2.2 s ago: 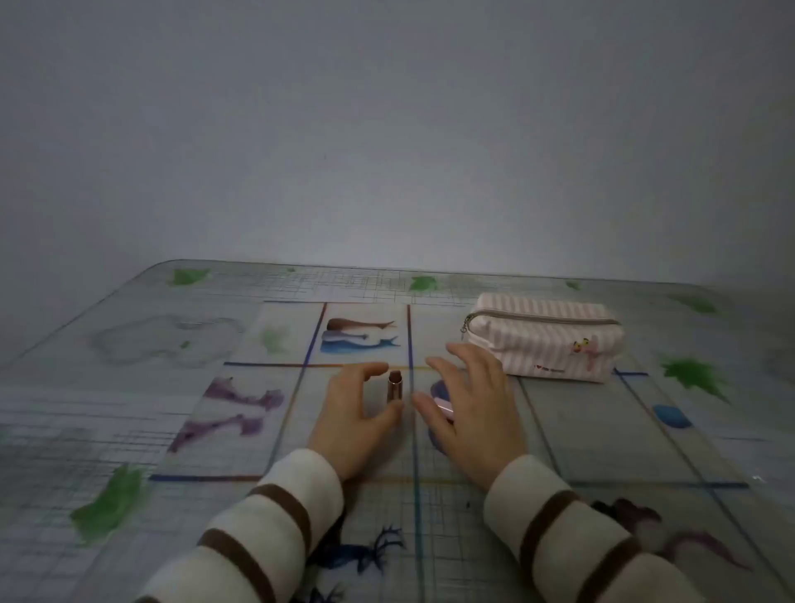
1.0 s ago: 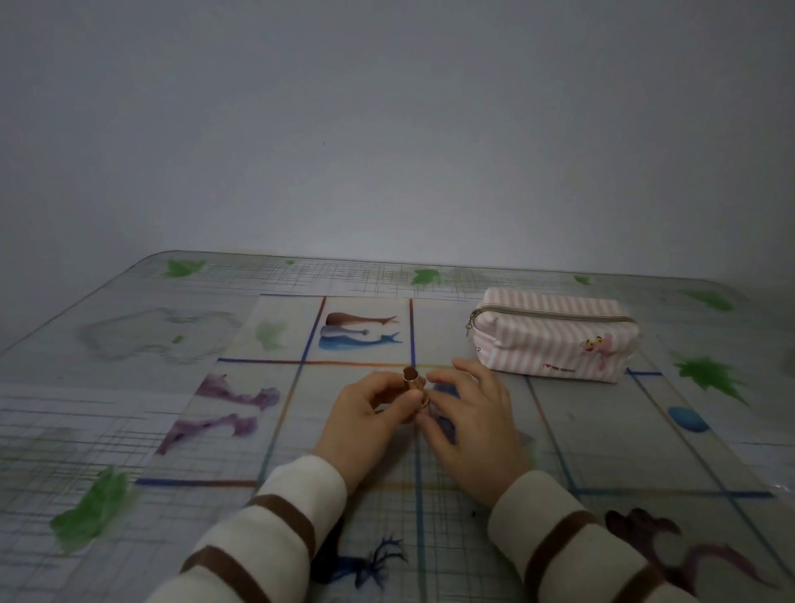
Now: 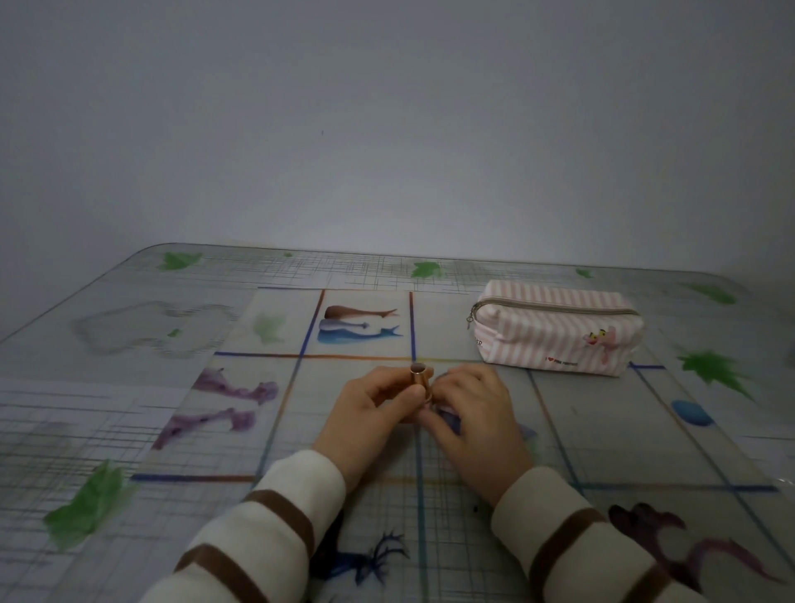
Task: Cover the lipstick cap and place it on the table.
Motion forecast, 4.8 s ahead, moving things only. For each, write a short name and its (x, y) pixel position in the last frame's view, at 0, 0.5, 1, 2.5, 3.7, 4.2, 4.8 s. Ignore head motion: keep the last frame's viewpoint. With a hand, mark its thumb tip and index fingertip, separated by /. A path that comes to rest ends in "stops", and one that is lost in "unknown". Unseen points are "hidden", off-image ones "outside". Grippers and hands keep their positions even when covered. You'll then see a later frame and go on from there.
pink and gold lipstick tube: (421, 388) (420, 388) (421, 387) (425, 389) (408, 378) (404, 381) (410, 391)
pink lipstick cap: (454, 407) (454, 407) (454, 407) (454, 407) (459, 404) (465, 375) (462, 378)
left hand: (419, 390)/(429, 368) (421, 392)/(425, 381) (422, 390)/(429, 372) (433, 399)/(434, 381) (412, 385)/(420, 364) (411, 384)/(416, 363) (417, 396)/(423, 374)
right hand: (414, 406)/(425, 404) (412, 409)/(428, 410) (420, 406)/(419, 399) (419, 407)/(428, 405) (447, 399)/(448, 398) (461, 376)/(454, 364) (463, 383)/(461, 361)

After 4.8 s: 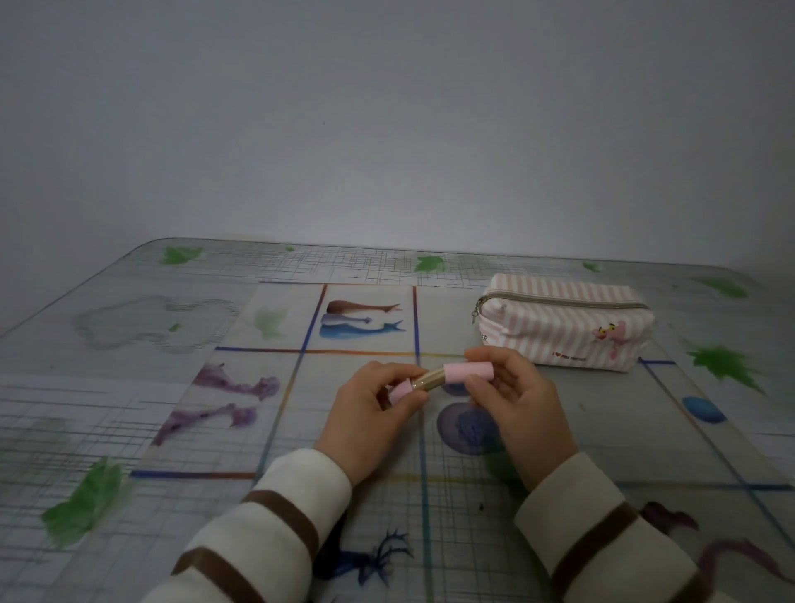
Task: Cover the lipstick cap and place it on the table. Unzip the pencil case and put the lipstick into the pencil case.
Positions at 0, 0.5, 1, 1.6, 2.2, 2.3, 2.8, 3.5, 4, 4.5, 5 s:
pink and gold lipstick tube: (414, 385) (415, 392) (416, 392) (417, 394) (426, 409) stops
pink lipstick cap: (468, 372) (454, 382) (453, 382) (451, 383) (452, 387) (454, 387) (459, 399) (459, 409) stops
left hand: (421, 390)/(427, 368) (426, 398)/(428, 372) (427, 396)/(428, 375) (430, 398)/(433, 376) (444, 409)/(440, 394) (451, 412)/(444, 396) (445, 409)/(442, 394) (437, 414)/(433, 381) (446, 398)/(436, 369) (496, 312)/(470, 288) (506, 302)/(476, 288)
right hand: (468, 378)/(467, 355) (464, 385)/(453, 352) (462, 383)/(452, 351) (460, 385)/(455, 354) (470, 380)/(463, 356) (467, 377)/(460, 357) (468, 392)/(461, 373) (466, 412)/(462, 379) (467, 388)/(466, 366) (564, 304)/(590, 271) (602, 297)/(638, 290)

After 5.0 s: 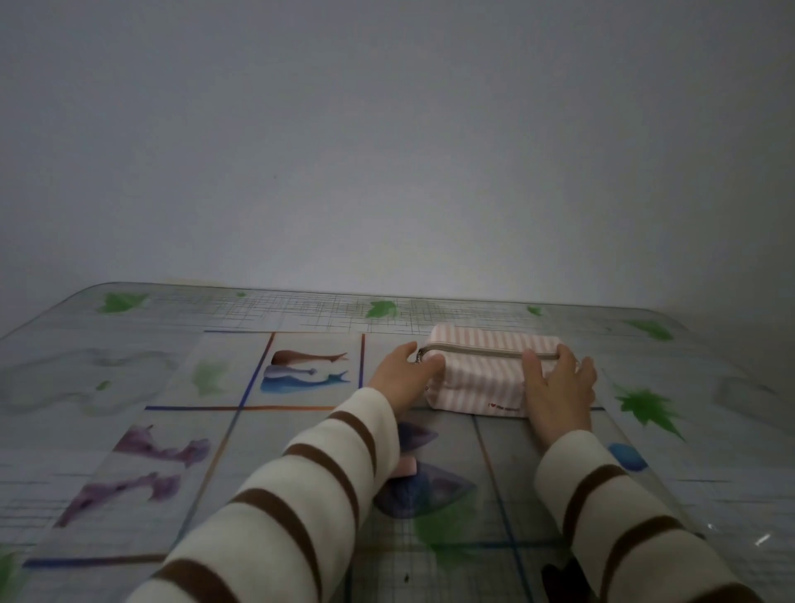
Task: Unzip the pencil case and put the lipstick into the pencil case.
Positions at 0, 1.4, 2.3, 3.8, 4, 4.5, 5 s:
pink striped pencil case: (497, 370) (381, 400) (379, 401) (389, 395) (389, 395) (383, 397) (381, 396)
left hand: (442, 356)/(417, 339) (318, 385)/(312, 369) (327, 409)/(312, 376) (327, 422)/(300, 371) (326, 420)/(307, 376) (298, 388)/(303, 378) (287, 367)/(288, 365)
right hand: (530, 350)/(564, 341) (439, 383)/(449, 362) (419, 373)/(430, 346) (292, 379)/(293, 372) (288, 375)/(291, 365) (295, 361)/(298, 362) (294, 366)/(300, 369)

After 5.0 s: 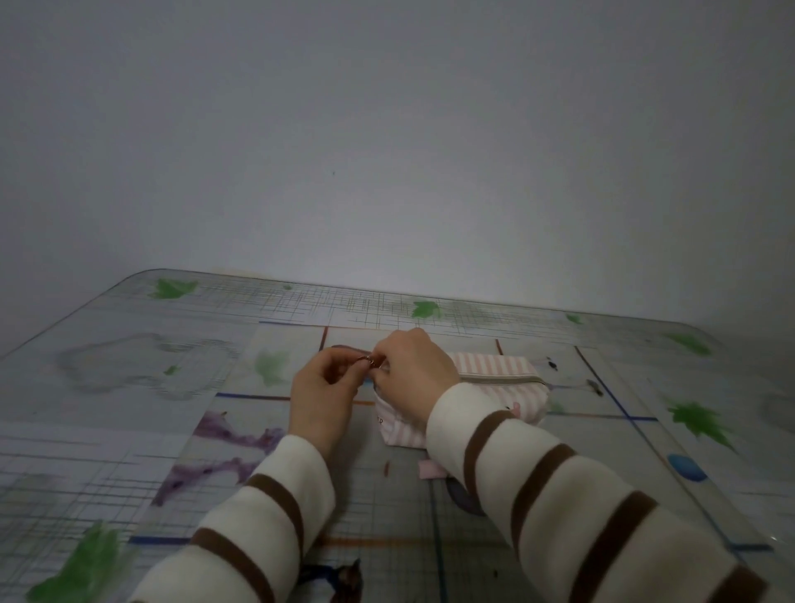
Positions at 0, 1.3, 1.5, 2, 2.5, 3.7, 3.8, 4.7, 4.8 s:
left hand: (363, 363)/(367, 360) (405, 375)/(407, 356) (407, 381)/(401, 349) (405, 390)/(400, 350) (404, 390)/(401, 351) (406, 392)/(409, 356) (405, 393)/(409, 358) (427, 373)/(426, 359) (433, 372)/(426, 359)
right hand: (371, 362)/(372, 364) (376, 353)/(383, 362) (388, 355)/(395, 365) (415, 355)/(421, 369) (432, 362)/(437, 378) (479, 360)/(486, 372) (482, 359)/(491, 371) (501, 359)/(505, 369) (500, 360)/(504, 371)

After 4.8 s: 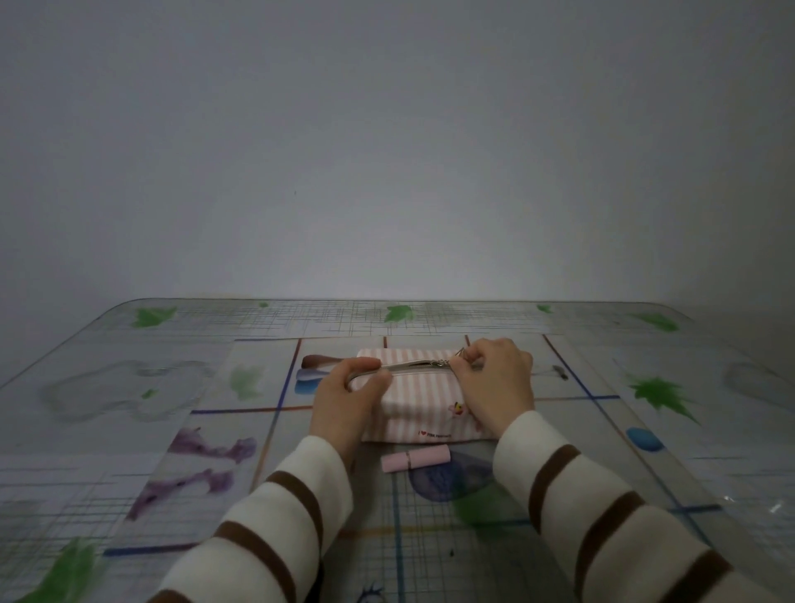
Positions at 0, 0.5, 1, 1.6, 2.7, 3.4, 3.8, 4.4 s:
left hand: (388, 371)/(382, 360) (385, 380)/(378, 364) (384, 382)/(378, 366) (382, 384)/(376, 367) (382, 388)/(377, 367) (380, 389)/(378, 372) (381, 388)/(377, 371) (373, 375)/(374, 363)
right hand: (453, 353)/(458, 363) (466, 356)/(469, 365) (481, 356)/(483, 365) (504, 357)/(503, 364) (522, 374)/(519, 376) (516, 394)/(510, 400) (514, 396)/(511, 408) (507, 353)/(487, 398)

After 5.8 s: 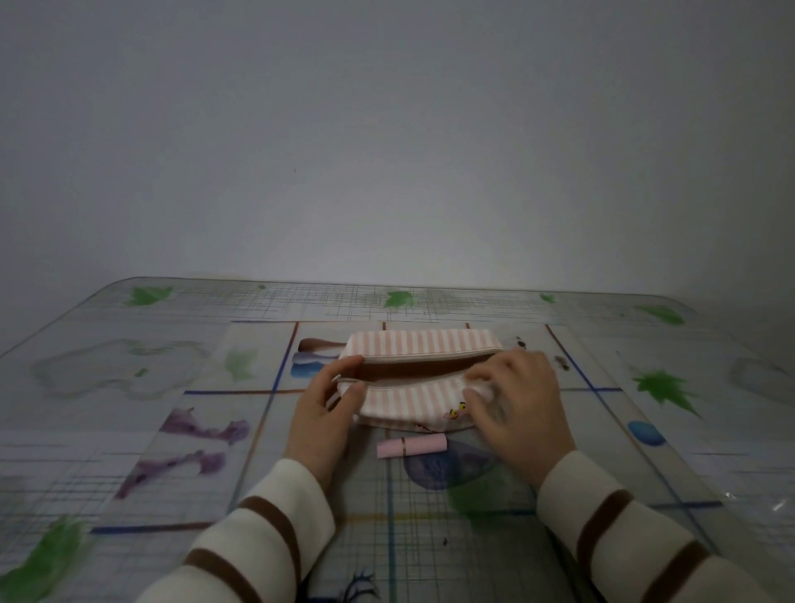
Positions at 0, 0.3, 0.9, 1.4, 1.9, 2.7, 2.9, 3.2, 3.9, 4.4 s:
pink and gold lipstick tube: (393, 448) (393, 448) (392, 441) (393, 452) (409, 390) (407, 393) (407, 394) (401, 392) hidden hidden
pink lipstick cap: (426, 444) (420, 445) (419, 451) (423, 452) (440, 392) (428, 388) (427, 391) (422, 391) hidden hidden
right hand: (469, 387)/(472, 376) (428, 437)/(431, 437) (423, 455)/(422, 447) (435, 454)/(428, 448) (451, 400)/(446, 381) (436, 381)/(427, 381) (448, 383)/(440, 381) (447, 382)/(437, 379) (456, 337)/(448, 337) (503, 370)/(487, 340)

